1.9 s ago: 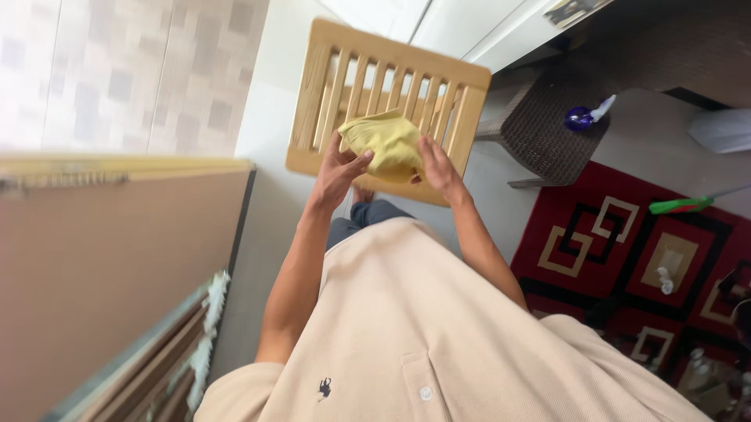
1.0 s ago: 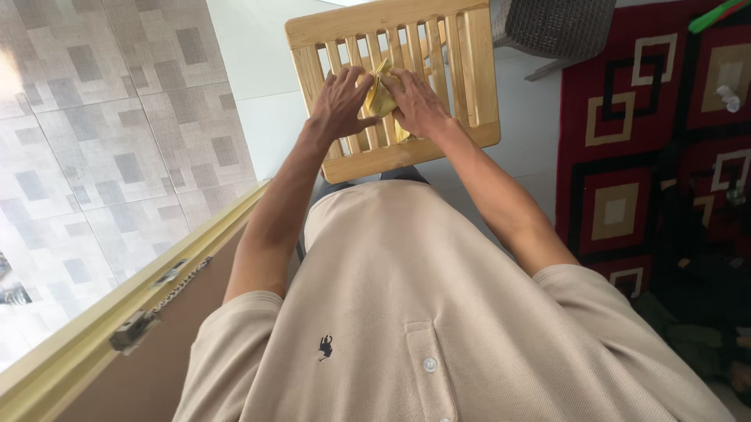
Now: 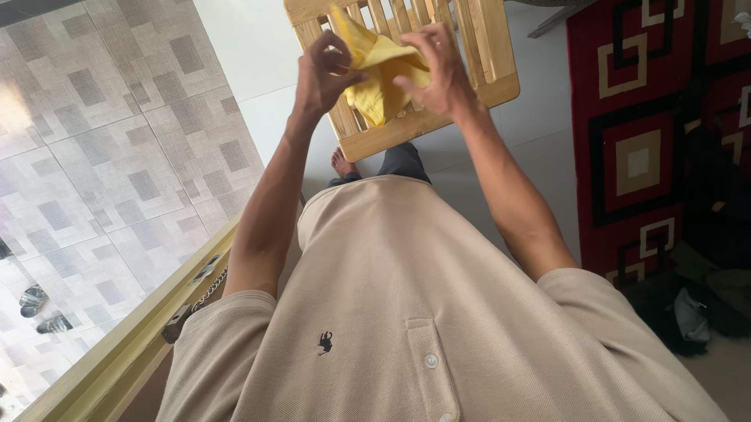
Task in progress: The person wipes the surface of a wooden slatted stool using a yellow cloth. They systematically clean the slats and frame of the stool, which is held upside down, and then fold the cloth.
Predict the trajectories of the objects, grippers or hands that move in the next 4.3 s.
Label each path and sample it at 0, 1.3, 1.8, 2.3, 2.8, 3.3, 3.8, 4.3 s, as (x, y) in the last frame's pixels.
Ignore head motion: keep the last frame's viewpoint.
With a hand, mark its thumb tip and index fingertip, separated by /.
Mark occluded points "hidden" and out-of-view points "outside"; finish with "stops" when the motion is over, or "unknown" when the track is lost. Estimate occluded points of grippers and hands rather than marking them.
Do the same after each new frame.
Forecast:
yellow cloth: (378, 70) (410, 84) (423, 63) (431, 24) (463, 25) (453, 37) (405, 37) (473, 29)
left hand: (363, 71)/(346, 55) (396, 81)/(388, 68) (395, 68)/(401, 59) (401, 52)/(415, 25) (421, 1)/outside (445, 22)/(436, 1) (344, 21)/(350, 17) (359, 29)/outside
right hand: (405, 77)/(408, 40) (415, 68)/(422, 53) (442, 48)/(424, 38) (461, 24)/(445, 1) outside (480, 5)/outside (464, 114)/(427, 70) (462, 20)/outside

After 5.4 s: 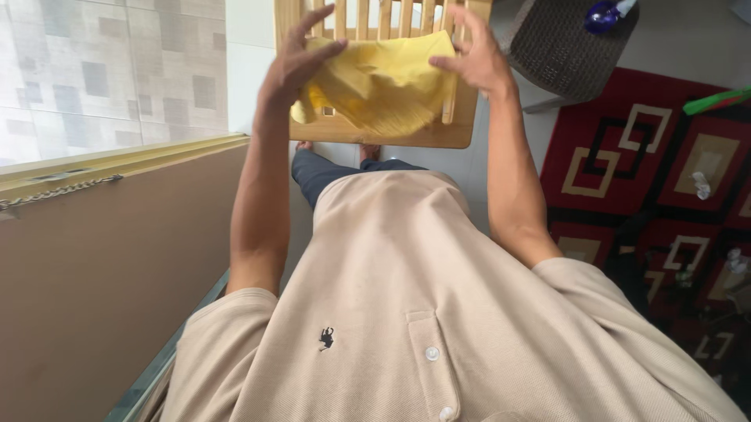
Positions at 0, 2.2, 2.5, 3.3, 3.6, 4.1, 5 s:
yellow cloth: (378, 82) (379, 42) (378, 48) outside (387, 94) (377, 68) (376, 18)
left hand: (342, 47)/(329, 13) (335, 83)/(350, 85) (320, 79)/(333, 75) outside (328, 107)/(340, 104) (325, 69)/(324, 36) (294, 8)/outside
right hand: (428, 61)/(456, 2) (413, 87)/(402, 75) (422, 93)/(419, 78) outside (433, 96)/(434, 94) (427, 56)/(428, 30) outside

